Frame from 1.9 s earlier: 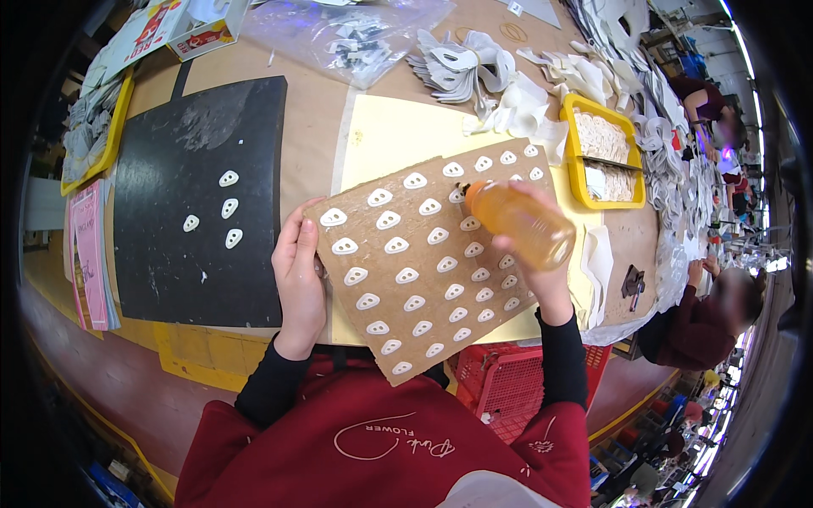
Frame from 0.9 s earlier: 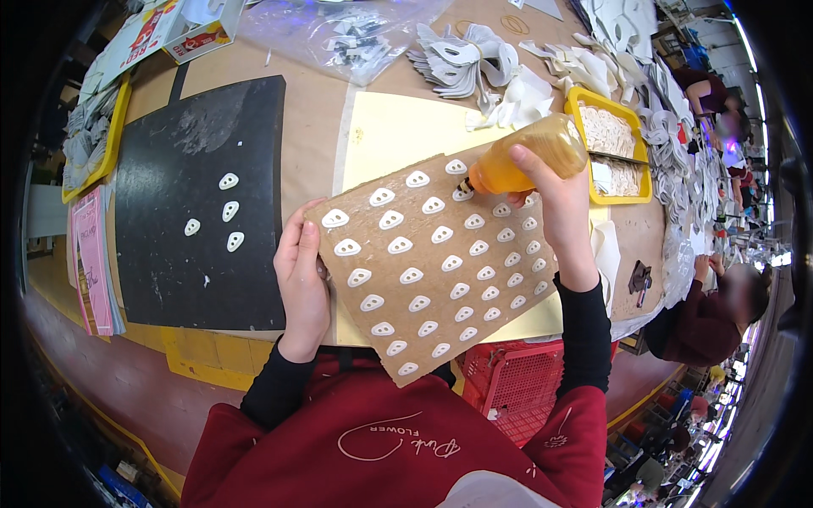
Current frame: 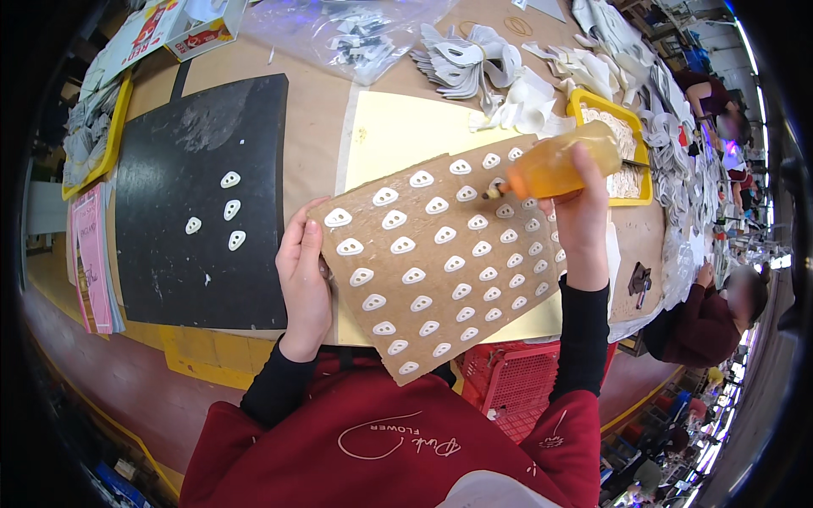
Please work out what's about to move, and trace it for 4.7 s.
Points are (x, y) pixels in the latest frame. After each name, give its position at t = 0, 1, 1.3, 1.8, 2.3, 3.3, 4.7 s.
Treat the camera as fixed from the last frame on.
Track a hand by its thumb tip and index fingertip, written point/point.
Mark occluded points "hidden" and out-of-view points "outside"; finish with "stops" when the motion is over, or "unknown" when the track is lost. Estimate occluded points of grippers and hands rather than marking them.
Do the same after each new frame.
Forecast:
amber glue squeeze bottle with orange cap: (563, 164) (542, 158) (544, 166) (562, 203) (560, 240) (590, 238) (506, 286)
right hand: (583, 141)/(554, 142) (533, 146)/(535, 148) (532, 158)/(535, 160) (597, 202)/(560, 165) (565, 260)/(559, 198) (627, 259)/(581, 199) (473, 313)/(497, 247)

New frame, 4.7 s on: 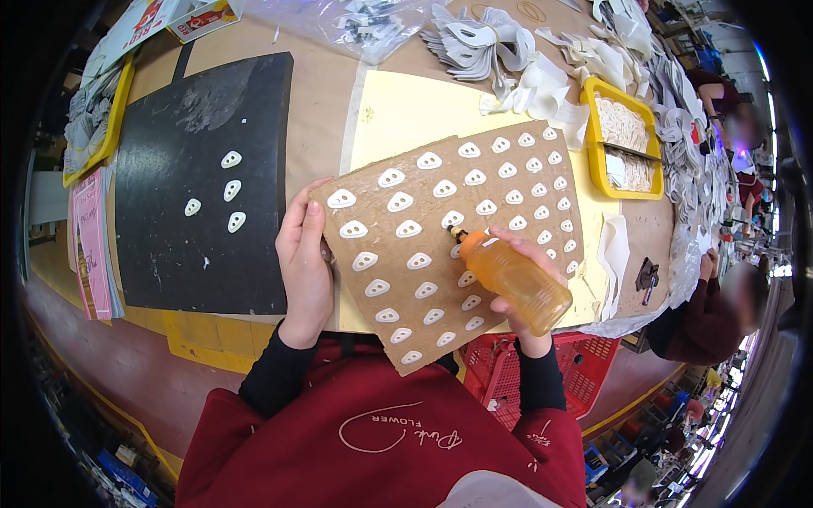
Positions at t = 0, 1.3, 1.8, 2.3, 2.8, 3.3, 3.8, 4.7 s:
amber glue squeeze bottle with orange cap: (514, 279) (517, 248) (507, 225) (537, 204) (534, 206) (536, 221) (576, 218) (516, 238)
right hand: (479, 306)/(506, 239) (477, 263)/(501, 214) (459, 240)/(483, 200) (503, 211)/(525, 176) (501, 215)/(523, 177) (507, 229)/(529, 191) (605, 228)/(567, 177) (483, 262)/(502, 192)

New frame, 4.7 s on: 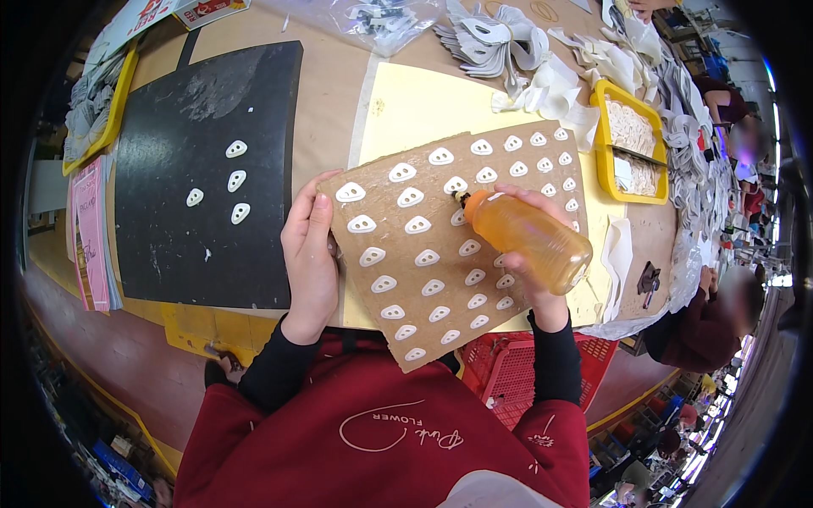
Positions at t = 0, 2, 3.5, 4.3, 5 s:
amber glue squeeze bottle with orange cap: (526, 239) (526, 192) (547, 172) (531, 223) (543, 261)
right hand: (492, 262)/(512, 192) (497, 197)/(516, 157) (532, 167)/(538, 156) (488, 233)/(516, 185) (545, 287)/(545, 214)

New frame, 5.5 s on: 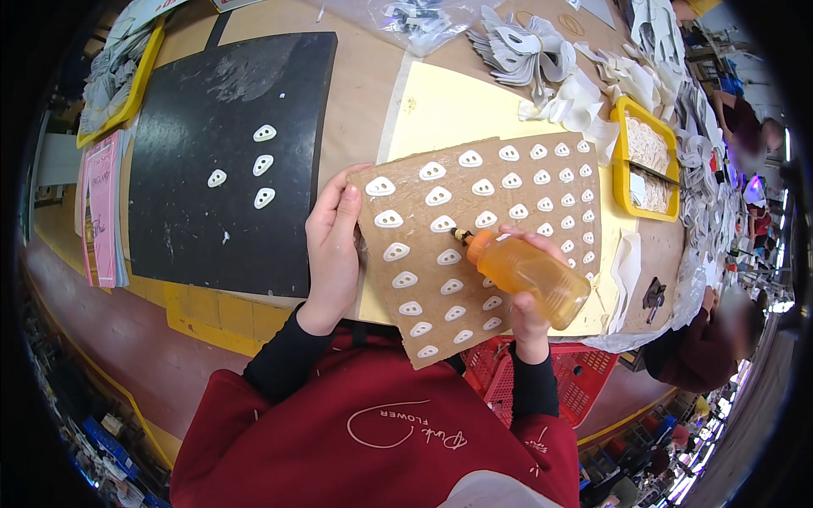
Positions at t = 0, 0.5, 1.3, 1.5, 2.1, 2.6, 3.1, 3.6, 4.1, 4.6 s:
brown cardboard sheet with white eyelet pieces: (485, 235) (485, 236) (485, 238) (487, 237) (498, 242) (498, 243) (499, 242) (501, 243) (502, 242) hidden
amber glue squeeze bottle with orange cap: (528, 276) (516, 284) (610, 329) (599, 335) (567, 263) (556, 256) (548, 257) (584, 217) (582, 205) (595, 191)
right hand: (514, 309)/(527, 231) (486, 315)/(511, 240) (641, 347)/(614, 297) (628, 371)/(611, 302) (522, 305)/(567, 219) (506, 281)/(553, 216) (497, 281)/(542, 212) (542, 237)/(582, 164) (539, 216)/(575, 154) (559, 196)/(588, 147)

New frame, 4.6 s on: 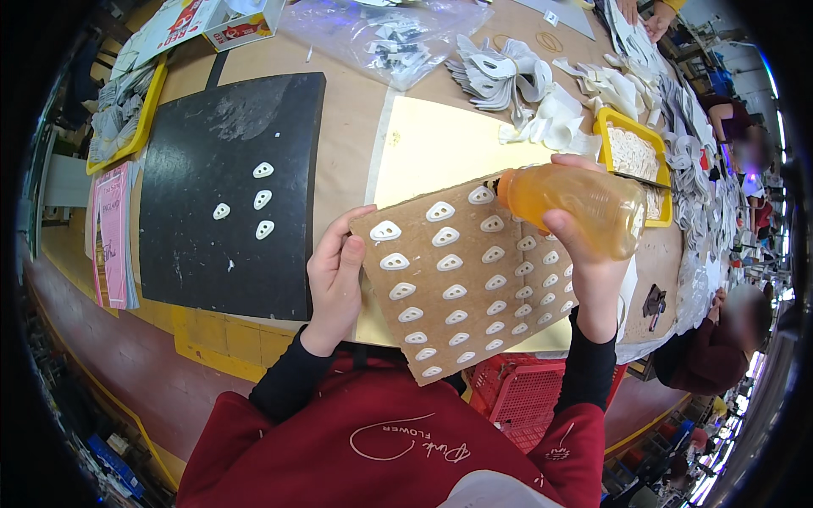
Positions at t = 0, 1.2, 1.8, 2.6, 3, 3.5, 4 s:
brown cardboard sheet with white eyelet pieces: hidden (491, 263) (490, 267) (492, 263) (491, 263) (488, 264) (494, 242)
amber glue squeeze bottle with orange cap: (573, 207) (573, 188) (577, 224) (555, 239) (557, 222) (669, 270) (585, 363)
right hand: (537, 216)/(564, 164) (569, 185)/(564, 152) (560, 229)/(575, 185) (503, 252)/(543, 186) (511, 235)/(545, 178) (699, 292)/(668, 232) (597, 395)/(591, 333)

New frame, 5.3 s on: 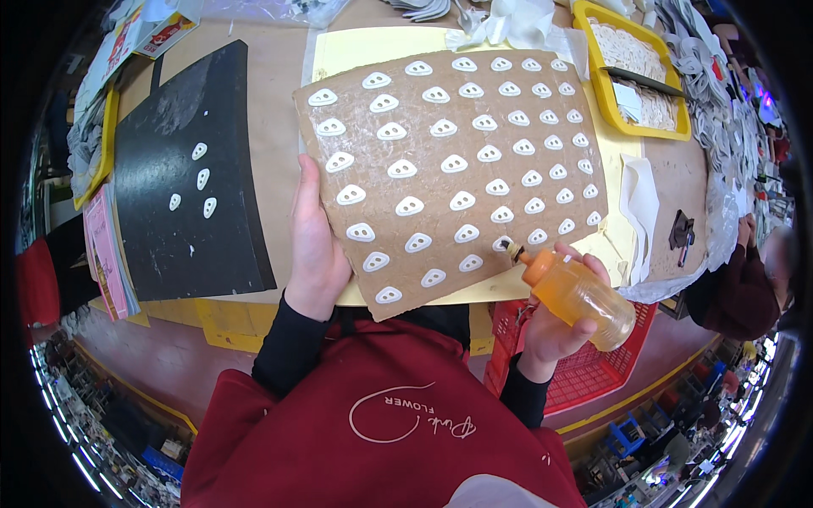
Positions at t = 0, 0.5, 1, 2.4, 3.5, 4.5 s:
amber glue squeeze bottle with orange cap: (578, 296) (564, 307) (557, 303) (531, 326) (543, 281) (559, 286)
right hand: (597, 324)/(588, 250) (573, 326)/(564, 268) (560, 325)/(560, 264) (503, 359)/(533, 284) (492, 296)/(521, 238) (525, 307)/(549, 246)

